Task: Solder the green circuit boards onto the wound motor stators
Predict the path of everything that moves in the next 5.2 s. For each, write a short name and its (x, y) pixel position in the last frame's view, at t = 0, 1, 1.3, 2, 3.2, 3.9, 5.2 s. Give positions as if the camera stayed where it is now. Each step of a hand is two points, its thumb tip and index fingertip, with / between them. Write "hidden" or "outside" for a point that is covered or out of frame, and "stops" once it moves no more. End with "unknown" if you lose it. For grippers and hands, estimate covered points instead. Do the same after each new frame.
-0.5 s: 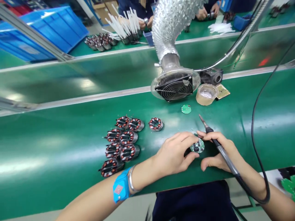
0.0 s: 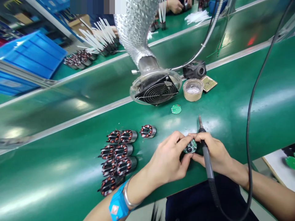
soldering iron: (206, 155) (212, 155) (208, 152) (208, 152) (214, 150) (215, 145) (200, 133)
stator with green circuit board on top: (190, 146) (191, 145) (189, 144) (190, 144) (189, 145) (186, 148) (186, 158)
bare wound motor stator: (148, 131) (148, 131) (148, 131) (148, 131) (148, 131) (148, 131) (187, 132)
left hand: (189, 154)/(195, 137) (193, 156)/(193, 133) (183, 146)/(184, 141) (185, 142)/(181, 147) (182, 159)/(179, 136) (196, 162)/(188, 139) (176, 130)/(177, 125)
right hand: (193, 152)/(195, 142) (194, 153)/(198, 139) (191, 153)/(193, 140) (191, 152)/(193, 141) (196, 153)/(199, 139) (197, 149)/(200, 140) (191, 138)/(187, 129)

